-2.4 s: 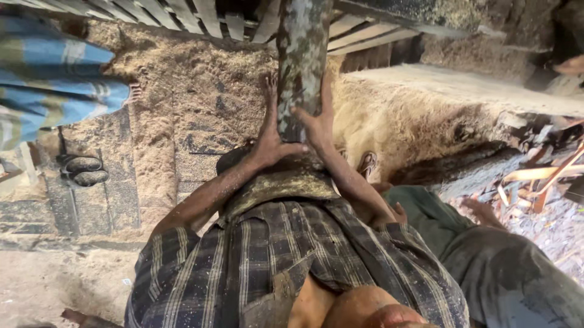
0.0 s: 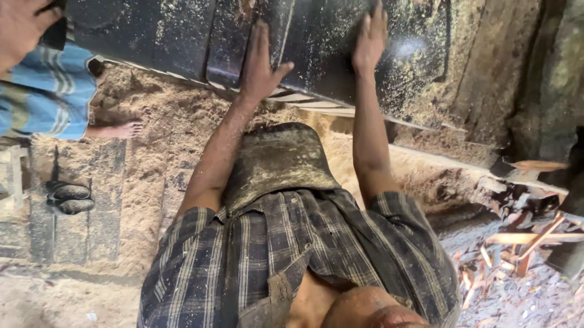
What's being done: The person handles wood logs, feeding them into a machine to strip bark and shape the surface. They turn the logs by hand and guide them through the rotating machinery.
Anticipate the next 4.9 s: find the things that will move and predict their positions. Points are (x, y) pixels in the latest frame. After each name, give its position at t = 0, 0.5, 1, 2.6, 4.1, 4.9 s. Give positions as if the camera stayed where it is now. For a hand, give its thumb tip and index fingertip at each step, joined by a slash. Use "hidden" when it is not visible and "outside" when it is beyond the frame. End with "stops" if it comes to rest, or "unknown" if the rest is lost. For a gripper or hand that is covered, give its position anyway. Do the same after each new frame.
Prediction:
thick mossy log with orange end: hidden hidden hidden hidden (464, 87) (392, 125)
left hand: (292, 66)/(263, 26) (294, 87)/(266, 50) (318, 150)/(297, 109) unknown

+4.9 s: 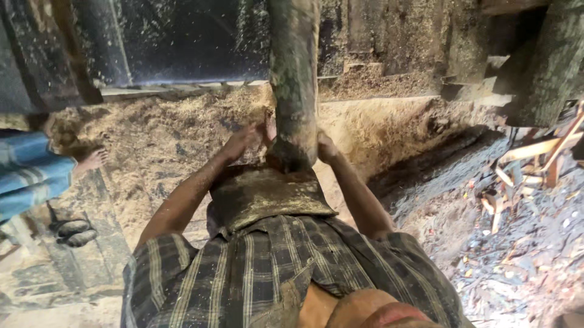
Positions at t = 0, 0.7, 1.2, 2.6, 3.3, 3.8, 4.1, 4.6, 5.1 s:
thick mossy log with orange end: (294, 77) (260, 103) (262, 94) (253, 33) outside outside outside (373, 29) (296, 103)
left hand: (259, 133)/(259, 115) (261, 159)/(256, 148) (266, 152)/(255, 129) (255, 61)/(244, 43) (174, 17)/outside (167, 35)/(133, 15) (164, 38)/(128, 22) (181, 51)/(143, 34) (273, 127)/(284, 125)
right hand: (310, 128)/(310, 120) (277, 179)/(293, 125) (282, 162)/(289, 118) (267, 67)/(277, 27) unknown

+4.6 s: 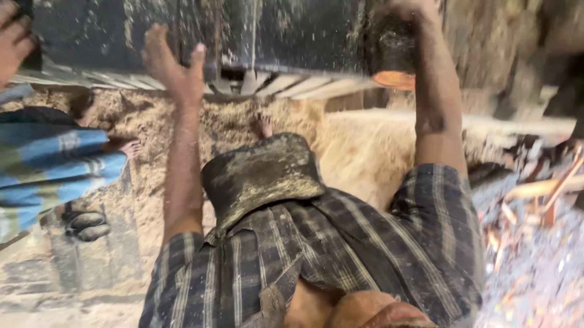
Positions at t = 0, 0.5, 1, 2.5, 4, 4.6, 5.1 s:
thick mossy log with orange end: (394, 41) (311, 108) (303, 129) (320, 66) outside (378, 32) (305, 122)
left hand: (201, 48)/(164, 28) (287, 132)/(297, 131) (287, 184)/(283, 175) (315, 121)/(293, 85) (295, 32)/(268, 7) (323, 101)/(302, 77) (296, 180)/(279, 154)
right hand: outside (297, 129)/(325, 78) (306, 241)/(326, 174) (328, 137)/(340, 95) outside outside (298, 104)/(334, 61)

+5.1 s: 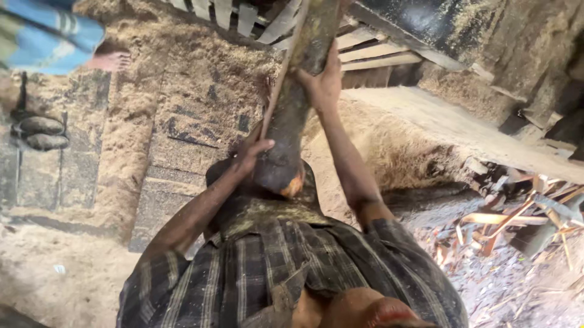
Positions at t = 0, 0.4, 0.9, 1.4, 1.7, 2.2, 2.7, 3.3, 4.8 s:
thick mossy log with orange end: (297, 91) (289, 94) (299, 83) (303, 55) (302, 60) (300, 11) outside hidden hidden
slender gray-brown log: hidden hidden hidden hidden hidden hidden hidden (439, 173) (308, 182)
left hand: (276, 141)/(265, 116) (264, 141)/(255, 118) (270, 140)/(264, 116) (272, 134)/(266, 93) (266, 115)/(265, 88) (281, 68)/(264, 44) (230, 94)/(217, 69) (268, 101)/(263, 83) (288, 208)/(304, 201)
right hand: (296, 69)/(340, 37) (287, 68)/(334, 36) (292, 66)/(339, 39) (299, 145)/(313, 92) (301, 135)/(318, 80) (354, 132)/(387, 119) (503, 221)/(519, 219) (466, 184)/(445, 163) (288, 256)/(318, 214)

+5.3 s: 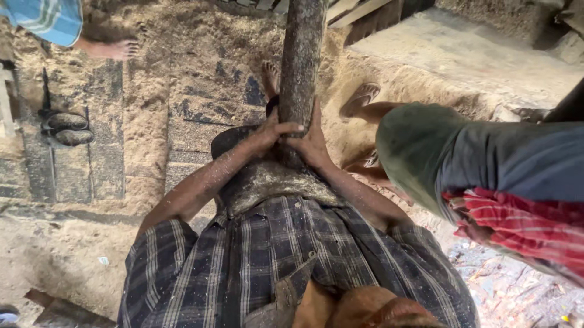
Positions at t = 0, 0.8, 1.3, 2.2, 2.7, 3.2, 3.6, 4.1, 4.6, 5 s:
slender gray-brown log: (301, 73) (311, 52) (312, 43) outside outside outside outside outside (363, 24) (323, 79)
thin dark bark strip: hidden hidden hidden hidden hidden hidden (269, 15) outside stops
left hand: (300, 129)/(291, 106) (304, 142)/(295, 112) (307, 119)/(301, 94) (323, 17)/(303, 19) outside unknown
right hand: (282, 142)/(321, 95) (291, 148)/(325, 100) (293, 127)/(326, 81) (312, 30)/outside outside outside outside outside (339, 33)/outside (295, 139)/(340, 91)

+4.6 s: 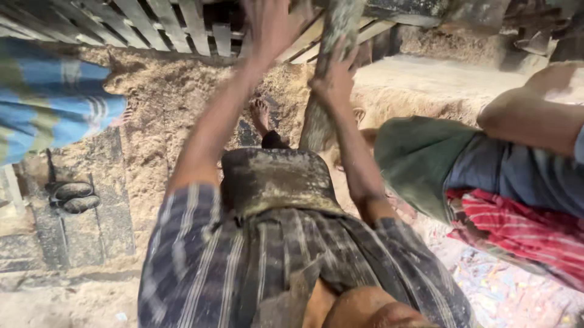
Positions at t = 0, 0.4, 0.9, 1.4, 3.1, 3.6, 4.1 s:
slender gray-brown log: (330, 73) (299, 123) (305, 117) (309, 108) hidden hidden hidden
left hand: (307, 58)/(277, 12) (286, 199)/(283, 174) (299, 205)/(284, 168) (304, 206)/(280, 162) unknown
right hand: (311, 82)/(349, 36) (276, 180)/(315, 133) (282, 179)/(323, 134) (289, 178)/(324, 140) (314, 1)/outside outside unknown

